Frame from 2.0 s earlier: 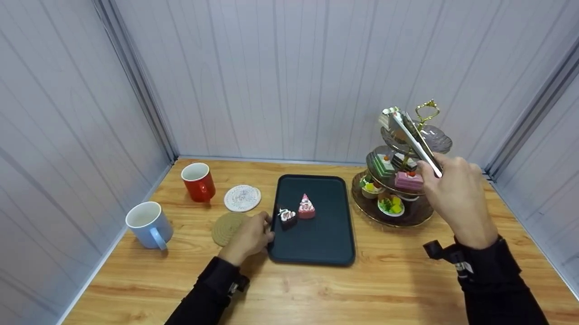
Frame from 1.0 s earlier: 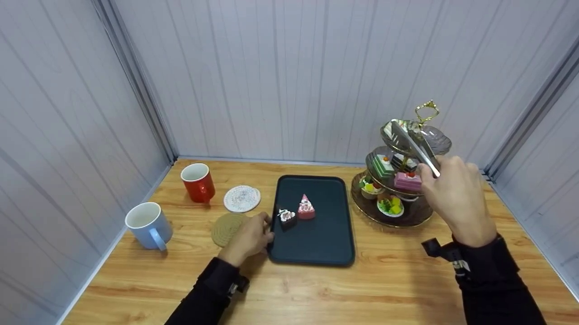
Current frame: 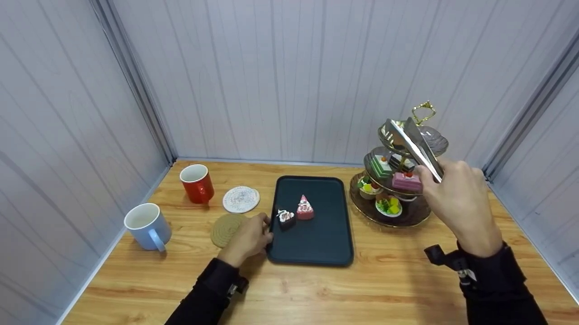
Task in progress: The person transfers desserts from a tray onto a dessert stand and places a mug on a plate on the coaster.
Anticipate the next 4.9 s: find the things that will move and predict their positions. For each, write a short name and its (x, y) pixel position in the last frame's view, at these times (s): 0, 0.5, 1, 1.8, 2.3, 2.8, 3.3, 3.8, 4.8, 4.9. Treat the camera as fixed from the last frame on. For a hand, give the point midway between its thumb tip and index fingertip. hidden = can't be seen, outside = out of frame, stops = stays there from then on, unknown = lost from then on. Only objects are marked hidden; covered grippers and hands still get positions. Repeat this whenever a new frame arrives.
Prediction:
metal serving tongs: (417, 152) (414, 152) (406, 155) (371, 176) (354, 189) (342, 200) (335, 210) (329, 217) stops
right hand: (421, 174) (418, 173) (410, 178) (377, 190) (361, 200) (351, 209) (343, 219) (337, 225) stops

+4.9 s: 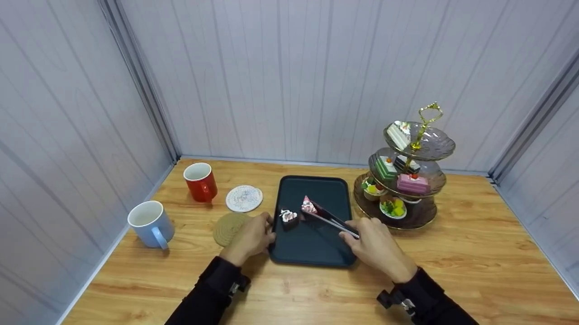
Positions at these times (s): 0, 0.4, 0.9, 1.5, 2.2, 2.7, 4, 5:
metal serving tongs: (332, 220) (338, 215) (358, 200) (390, 185) (428, 171) (457, 169) (469, 150) (463, 149)
pink triangular cake slice: (308, 208) (313, 200) (329, 181) (357, 156) (394, 135) (424, 135) (441, 127) (431, 130)
right hand: (338, 230) (344, 227) (364, 210) (396, 196) (432, 185) (461, 186) (472, 164) (467, 161)

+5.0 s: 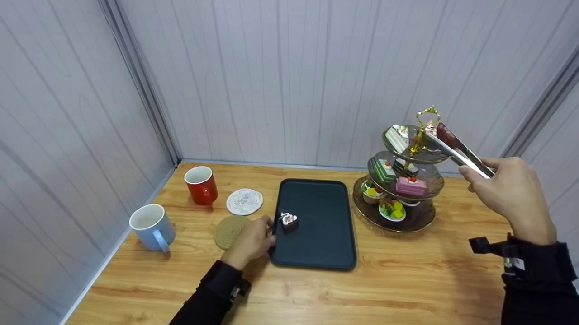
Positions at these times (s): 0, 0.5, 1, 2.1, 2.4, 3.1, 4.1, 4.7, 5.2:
metal serving tongs: (460, 152) (468, 154) (473, 158) (444, 172) (433, 175) (392, 186) (353, 207) (339, 216) (325, 223)
right hand: (464, 164) (472, 167) (478, 170) (452, 185) (438, 187) (400, 195) (361, 214) (347, 220) (335, 227)

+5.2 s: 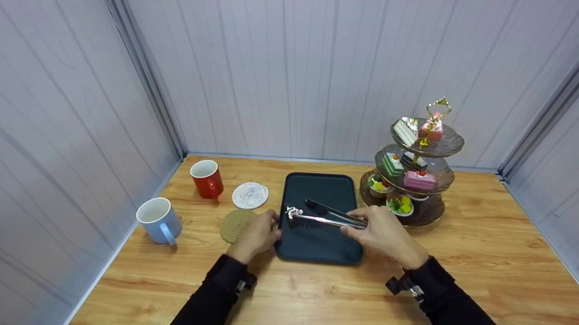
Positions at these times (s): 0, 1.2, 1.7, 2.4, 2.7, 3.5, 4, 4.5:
metal serving tongs: (331, 218) (328, 221) (344, 213) (378, 193) (396, 184) (440, 173) (467, 174) (485, 173)
chocolate cake slice with white topping: (294, 216) (296, 214) (310, 201) (341, 172) (357, 159) (399, 137) (423, 138) (450, 140)
right hand: (341, 221) (335, 225) (352, 219) (387, 201) (404, 196) (448, 187) (473, 188) (493, 186)

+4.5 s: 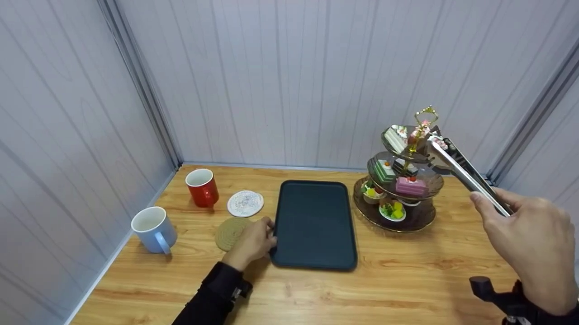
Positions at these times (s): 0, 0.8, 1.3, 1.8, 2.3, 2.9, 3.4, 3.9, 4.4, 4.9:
metal serving tongs: (470, 177) (462, 167) (462, 166) (464, 167) (461, 164) (427, 163) (393, 175) (364, 188) (339, 208) (333, 218)
chocolate cake slice with white topping: (437, 146) (432, 146) (427, 147) (420, 150) stops
right hand: (479, 190) (471, 180) (471, 179) (471, 179) (467, 175) (430, 175) (398, 185) (371, 197) (349, 216) (342, 222)

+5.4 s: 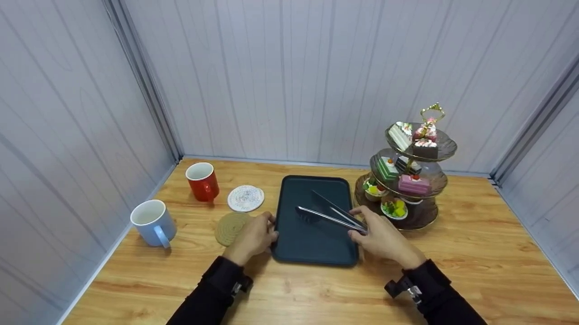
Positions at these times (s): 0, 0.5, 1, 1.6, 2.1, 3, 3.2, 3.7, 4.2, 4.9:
round tan woven coaster: (233, 228) (233, 228) (233, 228) (233, 228) (233, 228) (240, 228) (240, 228) (242, 232) (247, 243) (258, 263)
left hand: (273, 227) (273, 226) (274, 225) (274, 228) (266, 222) (242, 228) (241, 229) (241, 233) (246, 243) (255, 255)
right hand: (347, 220) (349, 224) (348, 222) (352, 221) (356, 219) (352, 219) (349, 220) (342, 224) (335, 232) (332, 237)

